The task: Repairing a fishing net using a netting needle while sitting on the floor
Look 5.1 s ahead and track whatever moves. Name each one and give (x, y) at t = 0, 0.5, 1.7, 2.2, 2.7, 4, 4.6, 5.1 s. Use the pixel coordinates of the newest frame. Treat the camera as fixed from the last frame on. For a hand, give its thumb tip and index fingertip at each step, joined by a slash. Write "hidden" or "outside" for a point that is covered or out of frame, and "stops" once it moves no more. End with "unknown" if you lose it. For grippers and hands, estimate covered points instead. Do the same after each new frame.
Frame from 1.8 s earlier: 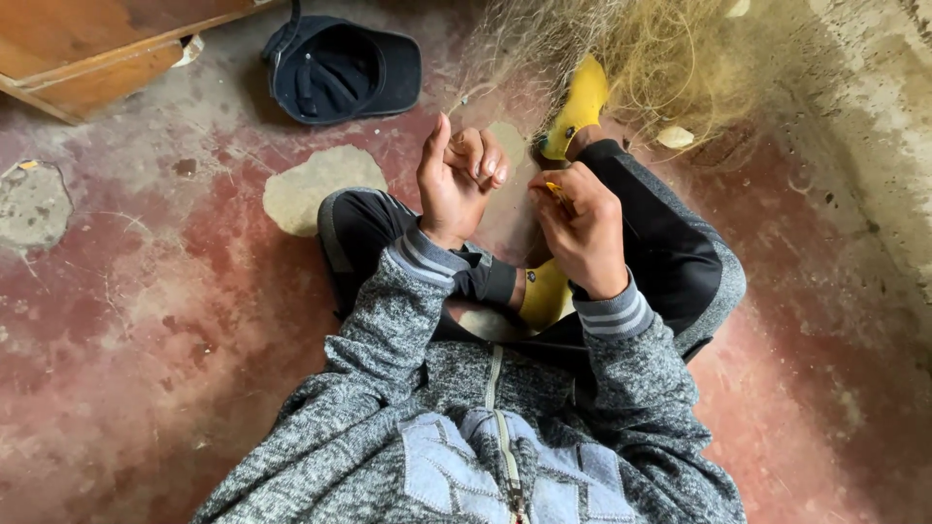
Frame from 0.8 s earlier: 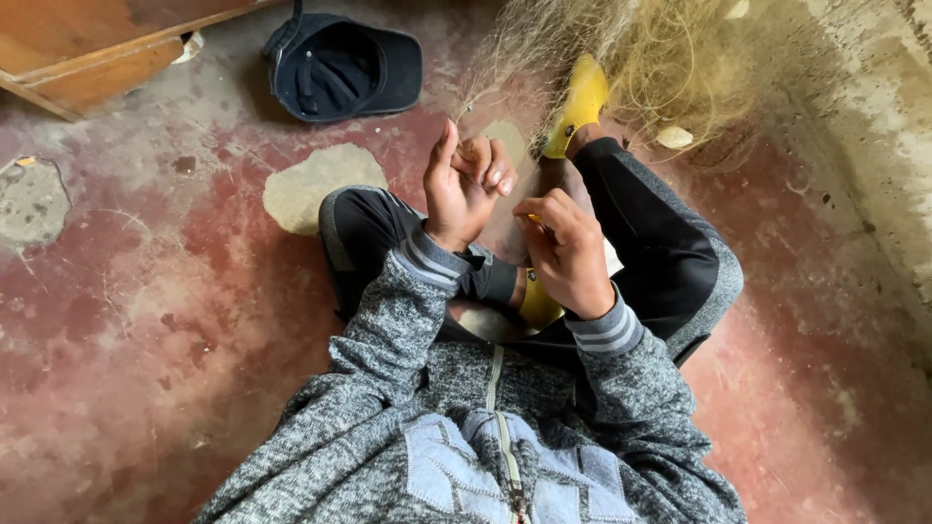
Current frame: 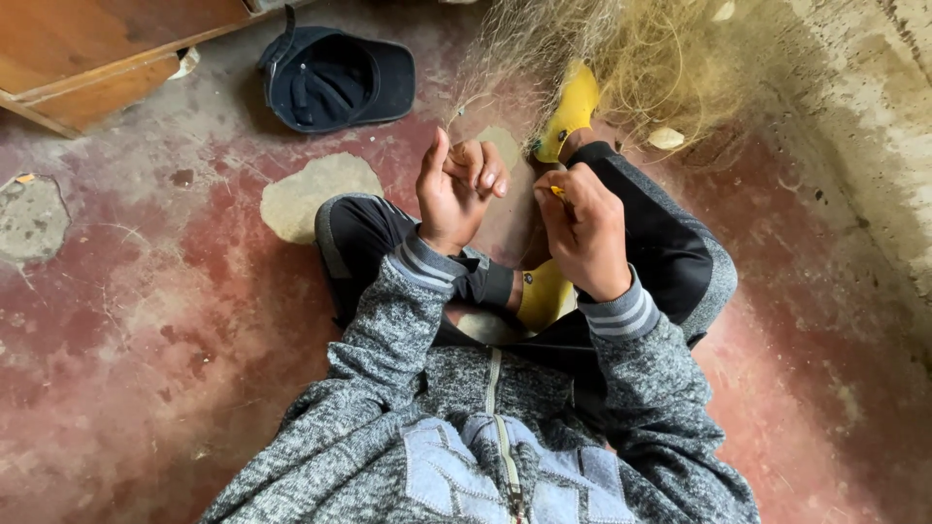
yellow-orange netting needle: (558, 191) (569, 161) hidden (551, 166) (532, 169) (565, 192) (581, 210) (588, 208)
pale nylon fishing net: (604, 61) (603, 62) (605, 63) (613, 65) (612, 66) (619, 71) (628, 73) (623, 77)
left hand: (439, 129)/(466, 187) (465, 150)/(474, 186) (511, 154)/(486, 167) (515, 159)/(487, 169) (515, 161)/(490, 171) (524, 166)/(496, 173) (508, 160)/(493, 169) (517, 175)/(499, 176)
right hand: (542, 188)/(537, 188) (546, 158)/(538, 154) (564, 160)/(536, 144) (540, 164)/(532, 155) (534, 175)/(524, 170) (532, 186)/(530, 167) (551, 195)/(542, 184) (550, 191)/(546, 181)

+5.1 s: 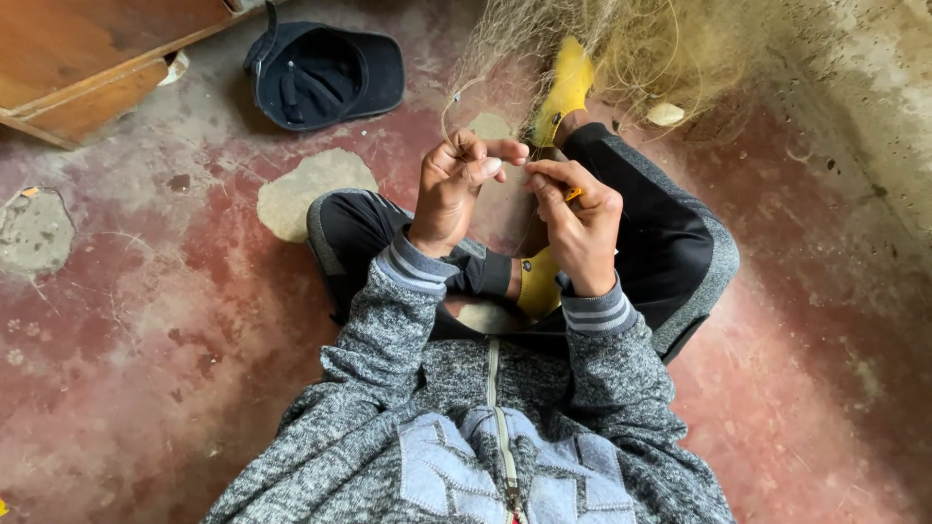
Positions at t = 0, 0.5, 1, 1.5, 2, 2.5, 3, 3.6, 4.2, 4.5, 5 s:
yellow-orange netting needle: (572, 194) (587, 210) (599, 221) (607, 222) (605, 228) (610, 233) (615, 225) (626, 288) (601, 276) (594, 239) (558, 256)
pale nylon fishing net: (600, 52) (612, 54) (610, 53) (612, 56) (614, 56) (612, 56) (610, 58) (593, 94) (579, 55) (595, 18) outside
left hand: (496, 163)/(479, 166) (530, 186)/(515, 172) (539, 186)/(527, 147) (555, 184)/(549, 171) (552, 186)/(547, 176) (555, 189)/(547, 182) (528, 183)/(523, 168) (468, 193)/(472, 192) (406, 193)/(426, 193) (441, 189)/(451, 191) (423, 173)/(446, 182)
right hand: (532, 177)/(527, 168) (550, 191)/(534, 185) (569, 200)/(548, 195) (574, 200)/(552, 198) (573, 205)/(551, 207) (570, 206)/(551, 208) (575, 204)/(559, 202) (601, 236)/(579, 208) (612, 248)/(559, 220) (559, 221)/(549, 185) (529, 242)/(533, 224)

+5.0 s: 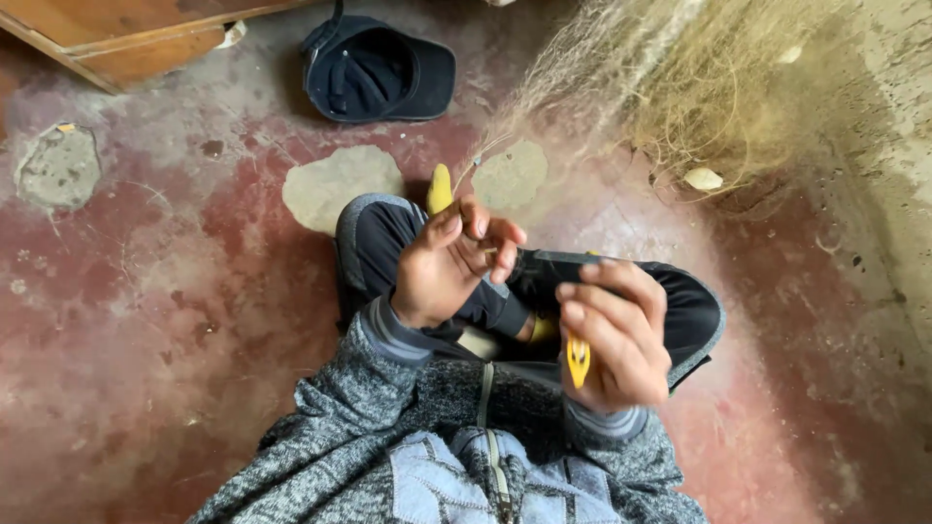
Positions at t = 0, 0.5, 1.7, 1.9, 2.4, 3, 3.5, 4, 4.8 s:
yellow-orange netting needle: (578, 357) (644, 420) (683, 508) stops
pale nylon fishing net: (648, 80) (679, 53) (664, 49) (663, 56) (660, 66) (659, 74) (658, 79) (672, 85) (676, 108)
small scissors with green pivot: hidden hidden hidden (724, 349) (584, 334) (578, 334) (577, 337) (743, 337) hidden
left hand: (458, 224)/(478, 235) (482, 269)/(511, 278) (467, 265)/(502, 271) (465, 264)/(498, 267) (460, 256)/(490, 269) (457, 266)/(491, 276) (454, 272)/(490, 282) (493, 246)/(507, 267) (469, 225)/(504, 249)
right hand: (551, 328)/(557, 309) (668, 415)/(645, 417) (678, 384)/(688, 381) (704, 367)/(724, 360) (570, 346)/(605, 310) (593, 347)/(607, 317) (597, 347)/(601, 324) (713, 354)/(740, 343) (778, 512)/outside

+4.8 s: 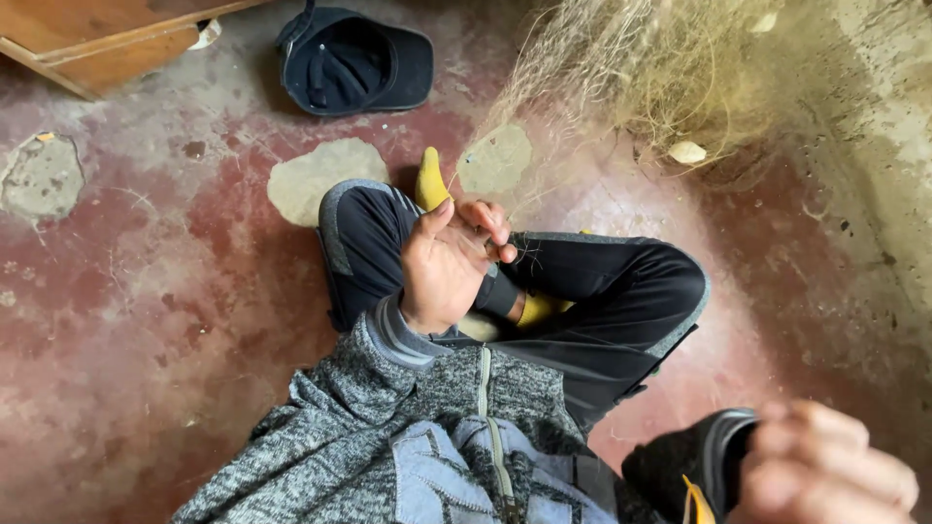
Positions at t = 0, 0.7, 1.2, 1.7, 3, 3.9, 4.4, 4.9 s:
yellow-orange netting needle: (699, 504) (594, 167) (569, 195) (558, 232) (611, 277) (572, 275) (574, 296) (575, 303)
pale nylon fishing net: (644, 73) (616, 84) (609, 96) (620, 92) (653, 95) (659, 107) (661, 102) (671, 102)
left hand: (447, 206)/(484, 228) (503, 250)/(508, 231) (496, 229)/(507, 197) (507, 218)/(495, 201) (517, 219)/(517, 205) (492, 218)/(525, 211) (472, 221)/(497, 237) (501, 248)/(471, 247)
right hand: (767, 468)/(753, 489) (582, 161)/(571, 147) (563, 182)/(548, 177) (550, 244)/(540, 236) (575, 264)/(586, 235) (522, 260)/(528, 247) (527, 264)/(522, 263) (531, 271)/(526, 270)

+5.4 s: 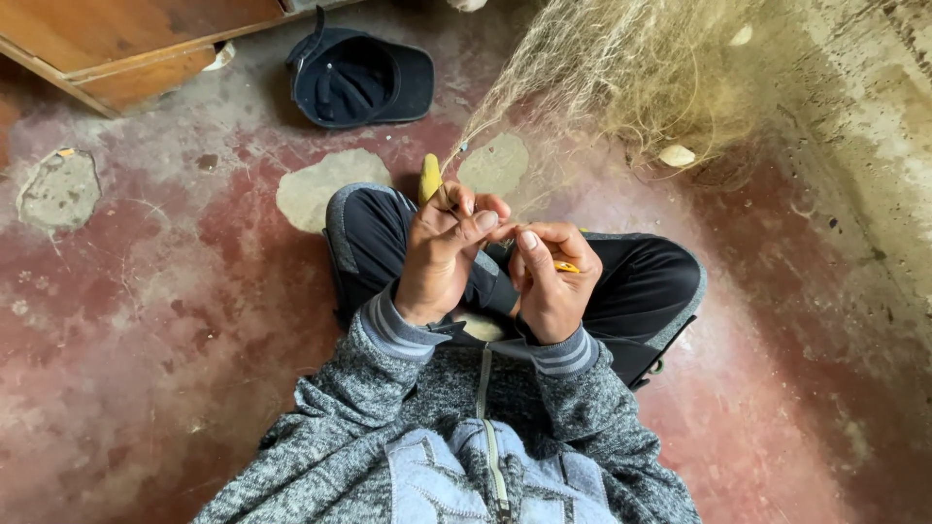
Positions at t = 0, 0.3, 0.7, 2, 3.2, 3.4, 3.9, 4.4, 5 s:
yellow-orange netting needle: (565, 266) (562, 271) (558, 274) (547, 263) (534, 197) (539, 188) (511, 182) (539, 184) (543, 187)
left hand: (492, 214)/(464, 214) (496, 215)/(467, 215) (497, 214)/(464, 219) (494, 203)/(459, 211) (484, 183)/(456, 191) (485, 188)/(458, 194) (473, 174)/(442, 188) (475, 180)/(445, 191) (474, 184)/(445, 194)
right hand: (525, 233)/(520, 232) (521, 237)/(520, 236) (512, 238)/(513, 233) (562, 213)/(537, 232) (530, 194)/(523, 189) (535, 183)/(528, 178) (515, 178)/(505, 175) (492, 187)/(489, 183) (493, 189)/(489, 178)

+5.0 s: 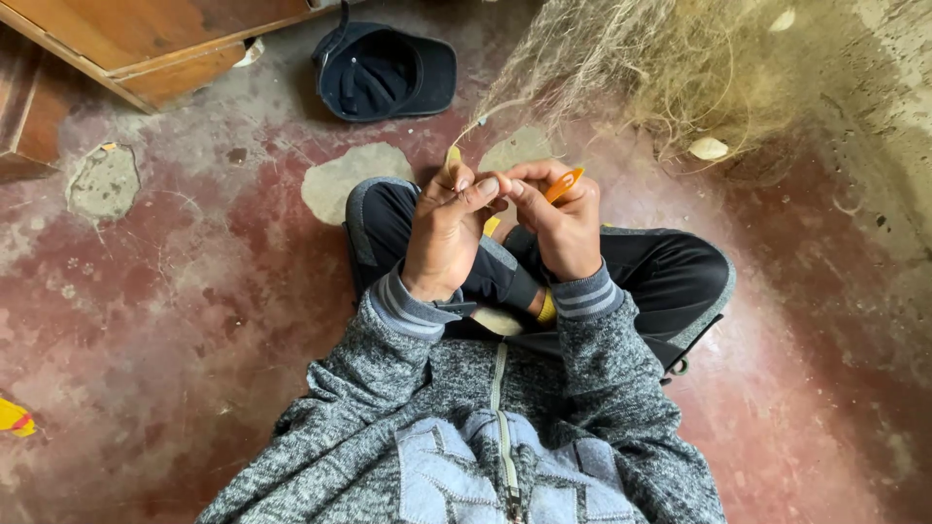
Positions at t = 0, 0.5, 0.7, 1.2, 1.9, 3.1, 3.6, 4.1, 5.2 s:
yellow-orange netting needle: (562, 185) (556, 198) (561, 202) (569, 211) (512, 200) (604, 208) (584, 225) (510, 223) (541, 256)
pale nylon fishing net: (648, 70) (652, 72) (650, 69) (639, 69) (626, 72) (644, 56) (630, 50) (642, 58) (656, 71)
left hand: (491, 181)/(461, 192) (485, 175)/(453, 190) (484, 176)/(452, 190) (485, 181)/(453, 193) (478, 184)/(450, 193) (497, 185)/(462, 202) (475, 169)/(439, 191) (496, 175)/(465, 189) (519, 189)/(486, 200)
right hand: (509, 186)/(506, 175) (499, 185)/(501, 181) (508, 190)/(507, 190) (582, 203)/(537, 195) (512, 200)/(511, 202) (600, 208)/(610, 211) (594, 240)/(583, 226) (515, 229)/(512, 223) (549, 259)/(544, 253)

